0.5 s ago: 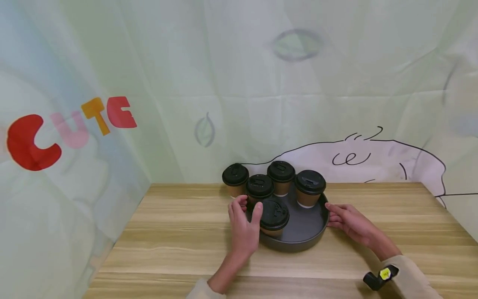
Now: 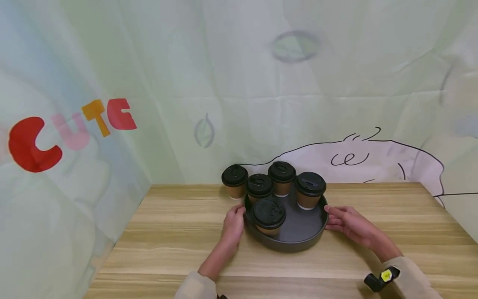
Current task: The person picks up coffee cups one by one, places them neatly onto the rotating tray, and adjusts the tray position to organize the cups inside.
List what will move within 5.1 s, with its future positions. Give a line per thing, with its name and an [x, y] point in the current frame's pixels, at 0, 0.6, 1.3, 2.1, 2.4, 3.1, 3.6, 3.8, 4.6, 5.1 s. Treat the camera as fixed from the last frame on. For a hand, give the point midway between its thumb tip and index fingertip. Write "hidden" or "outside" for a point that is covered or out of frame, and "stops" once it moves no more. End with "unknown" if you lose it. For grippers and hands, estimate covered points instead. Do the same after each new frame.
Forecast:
brown paper coffee cup with black lid: [235, 181] [235, 181] [235, 181] [235, 181] [235, 181] [235, 181] [235, 180] [235, 180] [231, 180] [217, 179]
left hand: [234, 204] [235, 206] [235, 205] [236, 204] [234, 204] [219, 189] [224, 177] [226, 174] [224, 174] [212, 172]
right hand: [314, 208] [311, 230] [315, 207] stops

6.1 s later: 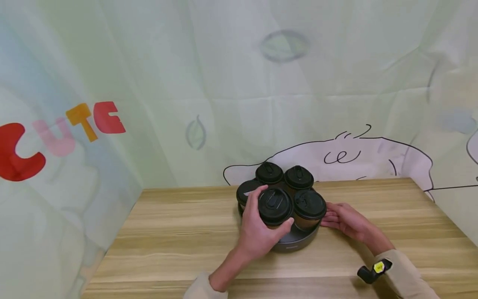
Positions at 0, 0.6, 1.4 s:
brown paper coffee cup with black lid: [275, 209] [280, 217] [279, 218]
left hand: [270, 200] [275, 210] [272, 212]

